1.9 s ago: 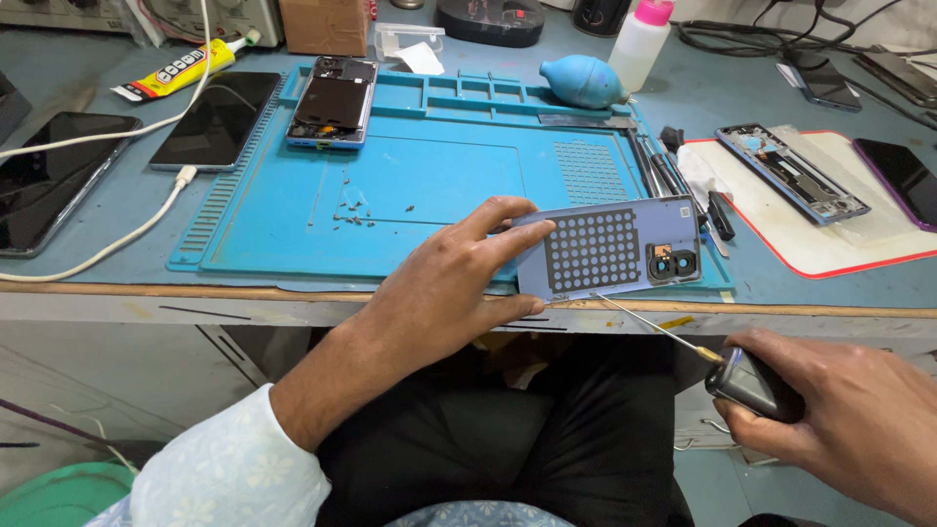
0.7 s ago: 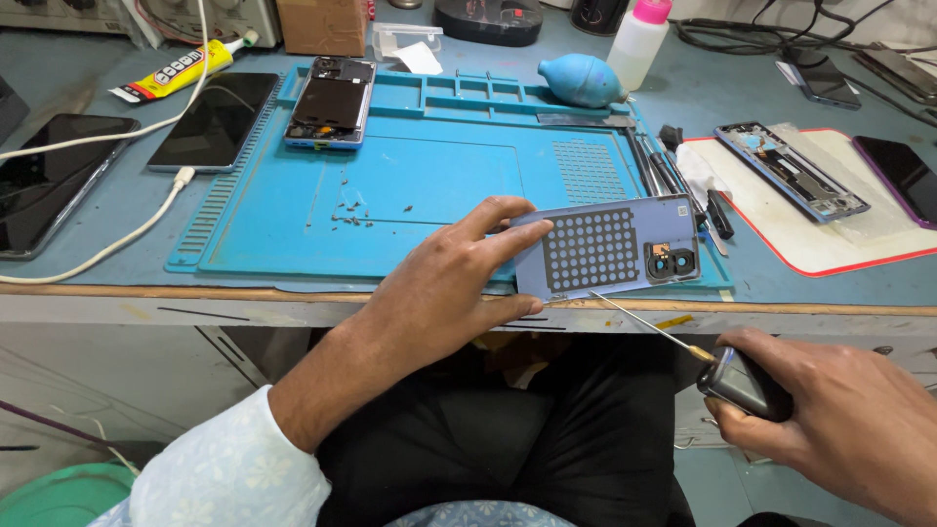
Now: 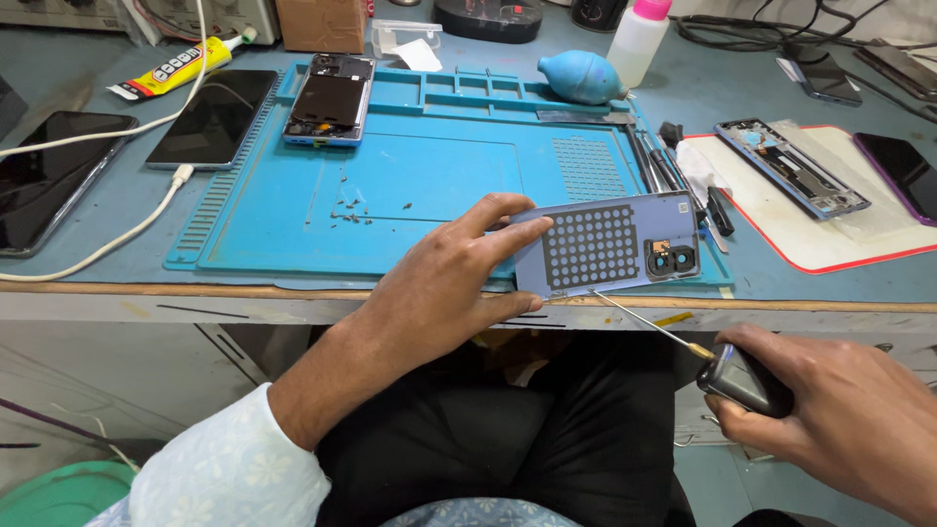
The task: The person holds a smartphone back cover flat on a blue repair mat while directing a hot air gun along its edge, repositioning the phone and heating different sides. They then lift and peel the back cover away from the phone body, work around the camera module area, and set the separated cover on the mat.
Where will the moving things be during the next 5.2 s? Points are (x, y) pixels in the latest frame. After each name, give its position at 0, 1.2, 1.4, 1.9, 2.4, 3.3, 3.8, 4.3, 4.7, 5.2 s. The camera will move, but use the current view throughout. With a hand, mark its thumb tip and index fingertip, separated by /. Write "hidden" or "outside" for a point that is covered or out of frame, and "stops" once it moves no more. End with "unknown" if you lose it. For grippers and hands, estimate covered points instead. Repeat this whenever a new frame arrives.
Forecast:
dark handheld tool with thin metal rod: (745, 381) (768, 363) (752, 362) (712, 356) (711, 359) (709, 365) (703, 366) (695, 321) stops
left hand: (539, 307)/(544, 220) (596, 310)/(599, 292) (588, 305)/(584, 291) (539, 258)/(523, 242) (407, 170)/(424, 155) (336, 186)/(331, 183) (351, 158)/(355, 149) (218, 37)/(354, 7) (355, 92)/(451, 104) (319, 189)/(372, 135)
right hand: (718, 405)/(724, 358) (731, 372)/(748, 328) (715, 374)/(729, 331) (678, 363)/(699, 326) (678, 368)/(694, 328) (675, 373)/(693, 334) (676, 377)/(683, 330) (667, 340)/(674, 290) (676, 340)/(676, 283) (680, 340)/(679, 284)

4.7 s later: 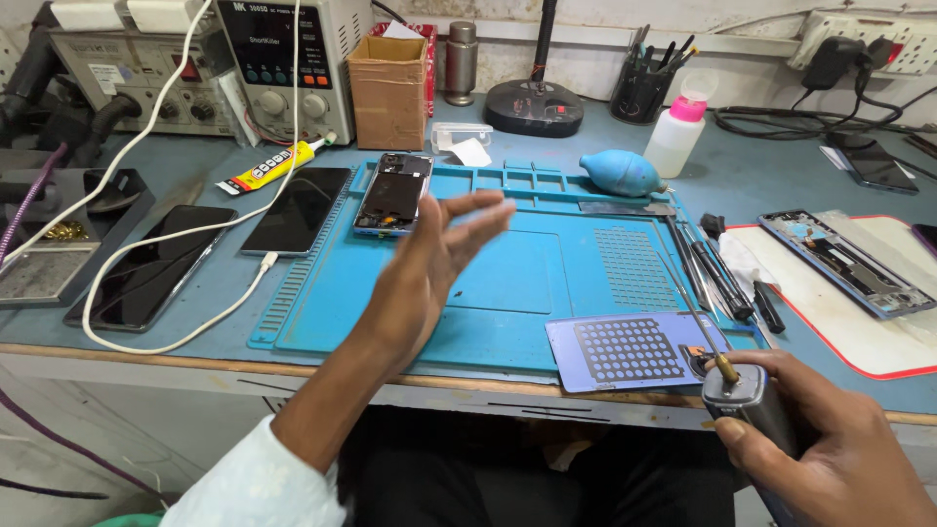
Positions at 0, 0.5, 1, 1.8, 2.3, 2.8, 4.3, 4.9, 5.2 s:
lavender phone back cover: (637, 351) (637, 351) (637, 351) (626, 349) (623, 353) (637, 375) (635, 349) stops
dark handheld tool with thin metal rod: (748, 410) (755, 410) (782, 406) (752, 412) (752, 404) (733, 342) (795, 488) (775, 480) (769, 486)
left hand: (418, 195)/(500, 198) (383, 280)/(427, 224) (566, 422)/(565, 386) (562, 395)/(572, 303) (527, 422)/(599, 319) (572, 408)/(613, 354) (543, 395)/(584, 285) (548, 388)/(579, 289) (554, 386)/(582, 285)
right hand: (729, 433)/(727, 370) (734, 434)/(730, 371) (758, 418)/(753, 366) (716, 426)/(728, 388) (719, 430)/(727, 381) (722, 389)/(708, 318) (783, 524)/(752, 439) (765, 512)/(744, 432) (761, 522)/(751, 442)

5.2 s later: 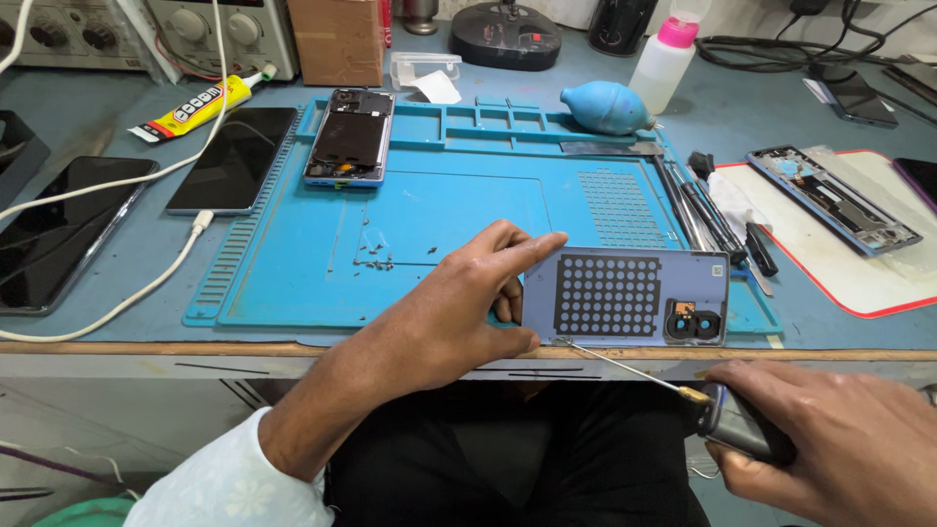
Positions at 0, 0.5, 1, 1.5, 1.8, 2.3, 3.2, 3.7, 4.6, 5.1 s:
dark handheld tool with thin metal rod: (744, 423) (731, 430) (747, 437) (746, 431) (737, 441) (708, 464) (743, 454) (734, 449) (737, 432) (745, 419)
right hand: (736, 458)/(726, 383) (712, 463)/(707, 388) (729, 468)/(715, 384) (726, 462)/(715, 377) (723, 474)/(721, 393) (689, 494)/(695, 421) (727, 480)/(728, 410) (715, 477)/(720, 408) (717, 464)/(711, 382) (708, 447)/(699, 375)

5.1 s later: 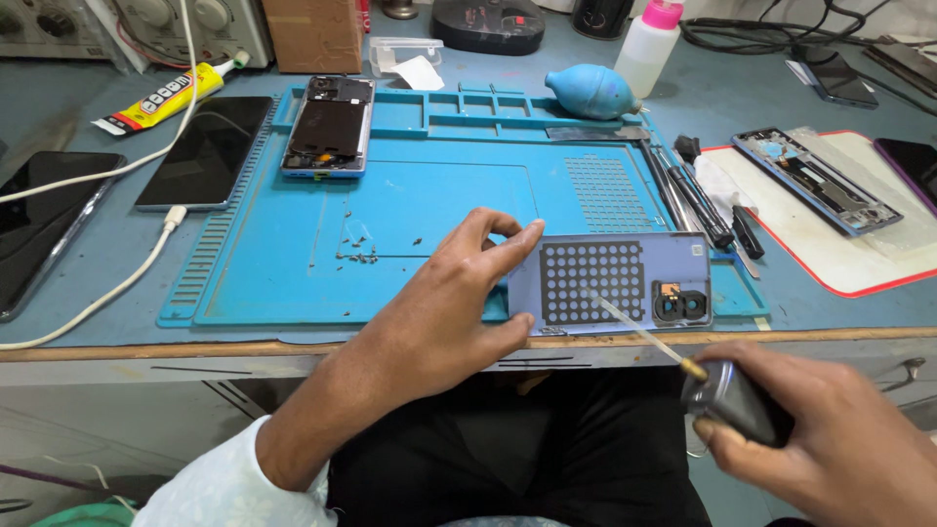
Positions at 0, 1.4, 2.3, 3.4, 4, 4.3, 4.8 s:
lavender phone back cover: (609, 283) (589, 290) (594, 291) (579, 297) (579, 297) (579, 297) (584, 282)
dark handheld tool with thin metal rod: (733, 401) (693, 336) (696, 338) (680, 340) (696, 342) (715, 335) (758, 334)
left hand: (531, 326)/(539, 223) (541, 346)/(537, 333) (543, 347)/(541, 333) (482, 302)/(481, 291) (354, 255)/(364, 230) (408, 257)/(426, 222) (548, 345)/(575, 201)
right hand: (698, 430)/(688, 359) (665, 348)/(656, 311) (663, 349)/(652, 307) (659, 357)/(650, 309) (675, 358)/(663, 321) (692, 350)/(682, 308) (736, 341)/(724, 296)

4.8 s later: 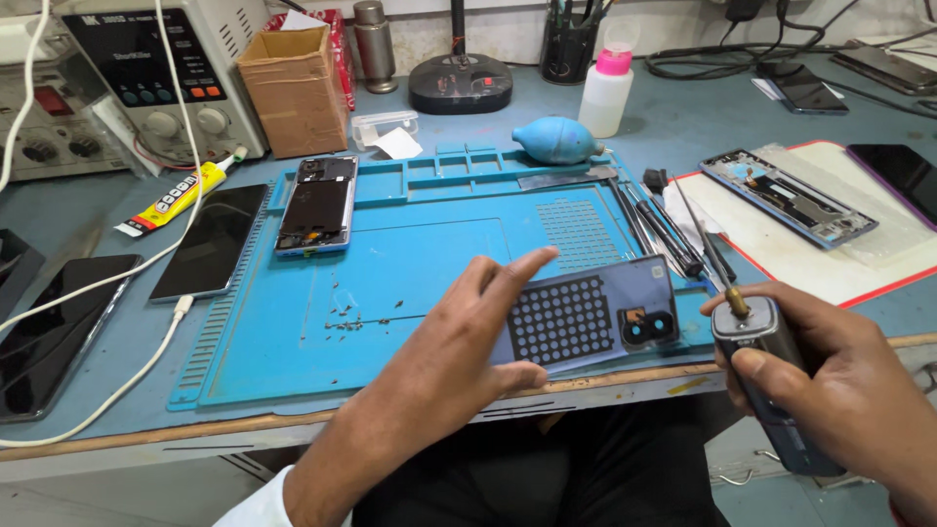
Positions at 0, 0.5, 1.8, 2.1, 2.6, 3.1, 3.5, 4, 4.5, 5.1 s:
lavender phone back cover: (578, 318) (571, 321) (512, 244) (550, 297) (564, 292) (566, 283) stops
dark handheld tool with thin metal rod: (763, 351) (769, 351) (771, 353) (746, 405) (745, 459) (756, 438) (759, 433) stops
left hand: (542, 387)/(548, 247) (535, 339)/(545, 261) (492, 184)/(449, 98) (581, 214)/(579, 131) (588, 220)/(599, 152) (592, 211)/(605, 155) stops
right hand: (741, 361)/(722, 315) (747, 356)/(730, 311) (752, 366)/(728, 324) (725, 417)/(705, 375) (727, 488)/(713, 425) (744, 467)/(732, 405) (747, 466)/(741, 401) (739, 455)/(733, 396) (746, 458)/(733, 403) (752, 460)/(735, 404)

